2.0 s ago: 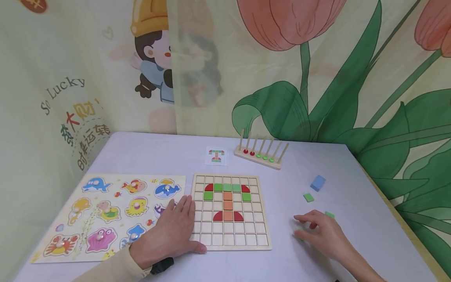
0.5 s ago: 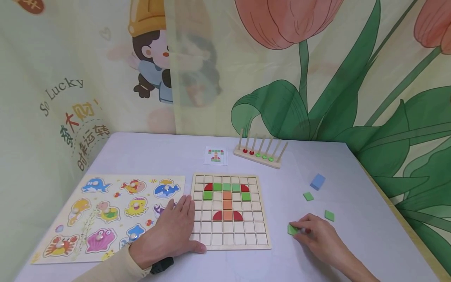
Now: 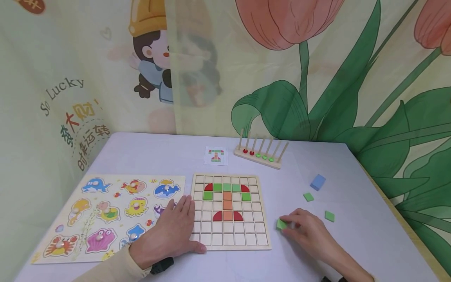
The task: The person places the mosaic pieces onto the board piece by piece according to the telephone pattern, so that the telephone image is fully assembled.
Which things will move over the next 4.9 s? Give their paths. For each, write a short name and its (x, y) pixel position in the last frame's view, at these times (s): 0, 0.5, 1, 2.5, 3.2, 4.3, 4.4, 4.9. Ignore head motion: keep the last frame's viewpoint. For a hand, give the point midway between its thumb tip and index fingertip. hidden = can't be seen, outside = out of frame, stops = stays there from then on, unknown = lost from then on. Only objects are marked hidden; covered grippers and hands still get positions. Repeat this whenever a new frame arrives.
green square mosaic tile: (282, 225) (241, 224) (220, 224) (217, 227) stops
green square mosaic tile: (330, 216) (330, 216) (330, 216) (330, 216) (330, 216) (329, 215) (328, 216) (307, 218)
right hand: (280, 227) (240, 226) (218, 227) (252, 217) (308, 211) (328, 218) (326, 219) (306, 221)

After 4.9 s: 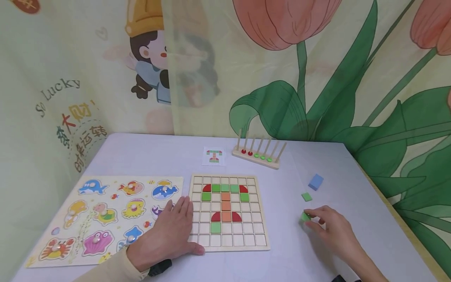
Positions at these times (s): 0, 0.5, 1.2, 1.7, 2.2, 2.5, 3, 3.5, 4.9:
green square mosaic tile: (305, 218) (266, 224) (231, 227) (226, 227) stops
green square mosaic tile: (307, 197) (307, 197) (307, 197) (307, 197) (307, 197) (307, 197) (306, 197) (306, 196) (279, 208)
right hand: (304, 221) (264, 226) (228, 230) (224, 231) (224, 231) (239, 220) (285, 204) (305, 201) (279, 210)

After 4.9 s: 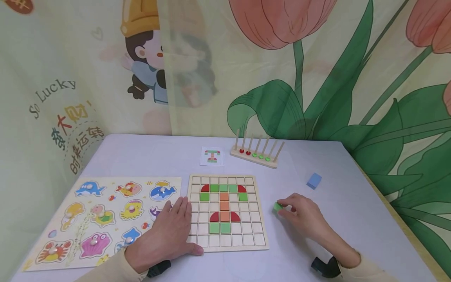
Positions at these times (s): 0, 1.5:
green square mosaic tile: (278, 208) (235, 227)
right hand: (277, 210) (234, 230)

